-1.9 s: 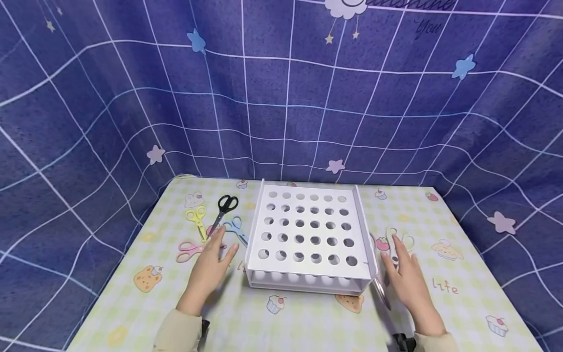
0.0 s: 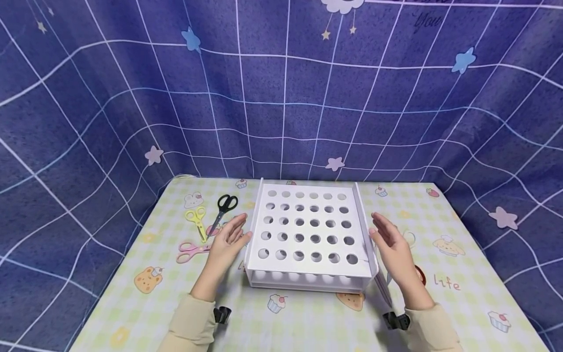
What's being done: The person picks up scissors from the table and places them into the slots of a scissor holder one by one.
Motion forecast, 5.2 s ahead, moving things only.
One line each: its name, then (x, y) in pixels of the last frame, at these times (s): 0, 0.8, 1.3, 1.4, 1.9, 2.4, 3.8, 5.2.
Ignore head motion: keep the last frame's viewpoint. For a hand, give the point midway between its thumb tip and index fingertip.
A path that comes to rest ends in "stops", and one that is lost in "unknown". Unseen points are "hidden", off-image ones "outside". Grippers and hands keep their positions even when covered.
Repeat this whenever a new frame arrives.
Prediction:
right hand: (367, 221) (362, 225) (362, 225) (362, 225) (362, 225) (362, 225) (380, 226) (413, 245)

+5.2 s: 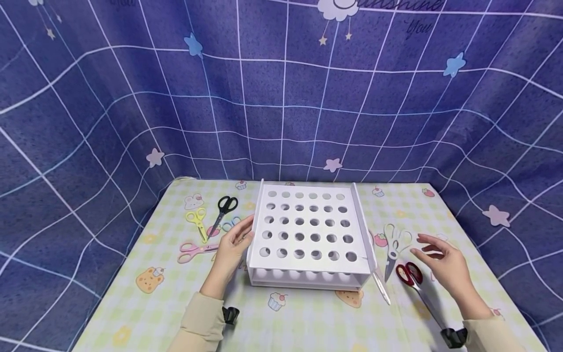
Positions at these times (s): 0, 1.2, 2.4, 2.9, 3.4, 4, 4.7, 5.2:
right hand: (409, 242) (409, 251) (409, 259) (407, 260) stops

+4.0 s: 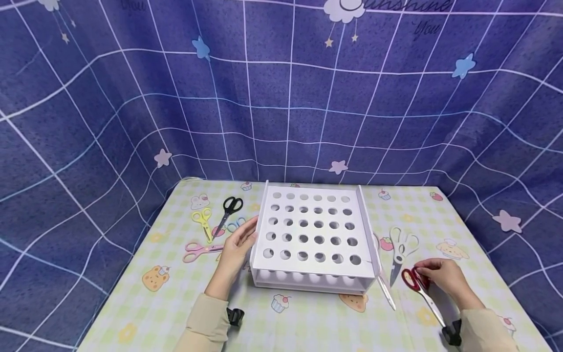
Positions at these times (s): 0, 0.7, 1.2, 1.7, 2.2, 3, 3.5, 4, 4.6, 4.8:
red-handled scissors: (422, 292) (424, 292) (423, 291) (422, 290) (423, 290) (420, 283) (417, 274) (417, 261) (416, 243) (415, 236)
right hand: (412, 269) (411, 267) (413, 267) (414, 267) (416, 269) (415, 261) (414, 253) (419, 241) (424, 225) (424, 219)

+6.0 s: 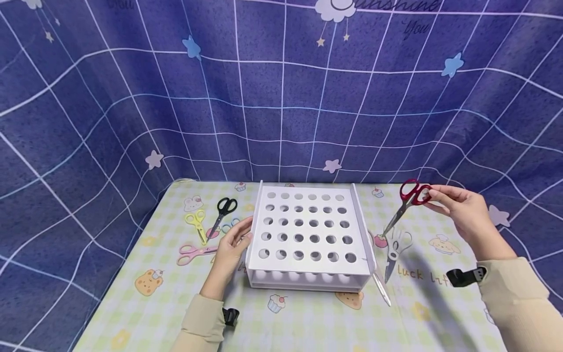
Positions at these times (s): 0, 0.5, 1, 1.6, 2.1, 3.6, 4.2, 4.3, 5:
red-handled scissors: (406, 204) (405, 194) (401, 184) (392, 172) (387, 168) (369, 162) (361, 163) (360, 163) (352, 172)
right hand: (422, 191) (424, 182) (422, 170) (410, 158) (406, 154) (385, 145) (376, 147) (374, 148) (362, 156)

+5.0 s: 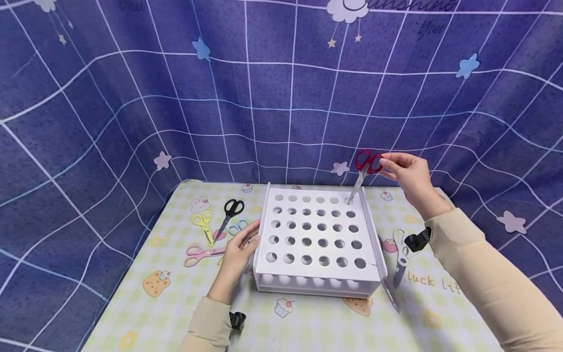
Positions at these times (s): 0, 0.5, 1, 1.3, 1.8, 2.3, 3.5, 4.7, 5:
red-handled scissors: (362, 175) (361, 180) (359, 185) (356, 188) (354, 191) stops
right hand: (373, 159) (371, 164) (367, 173) (366, 178) (362, 182) stops

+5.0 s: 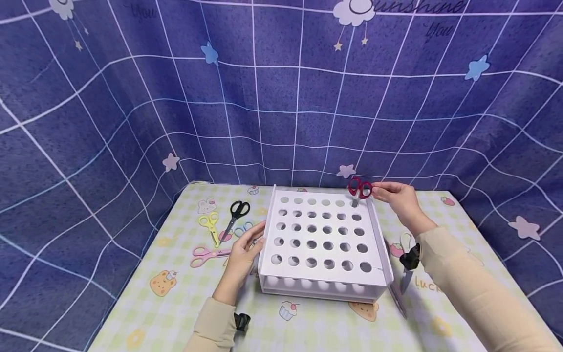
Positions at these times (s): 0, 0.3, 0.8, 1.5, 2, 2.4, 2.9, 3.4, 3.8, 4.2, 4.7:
right hand: (368, 187) (371, 187) (374, 190) (388, 196) (403, 201) (416, 205) (423, 211) (421, 220) (420, 232) (419, 238) (419, 243)

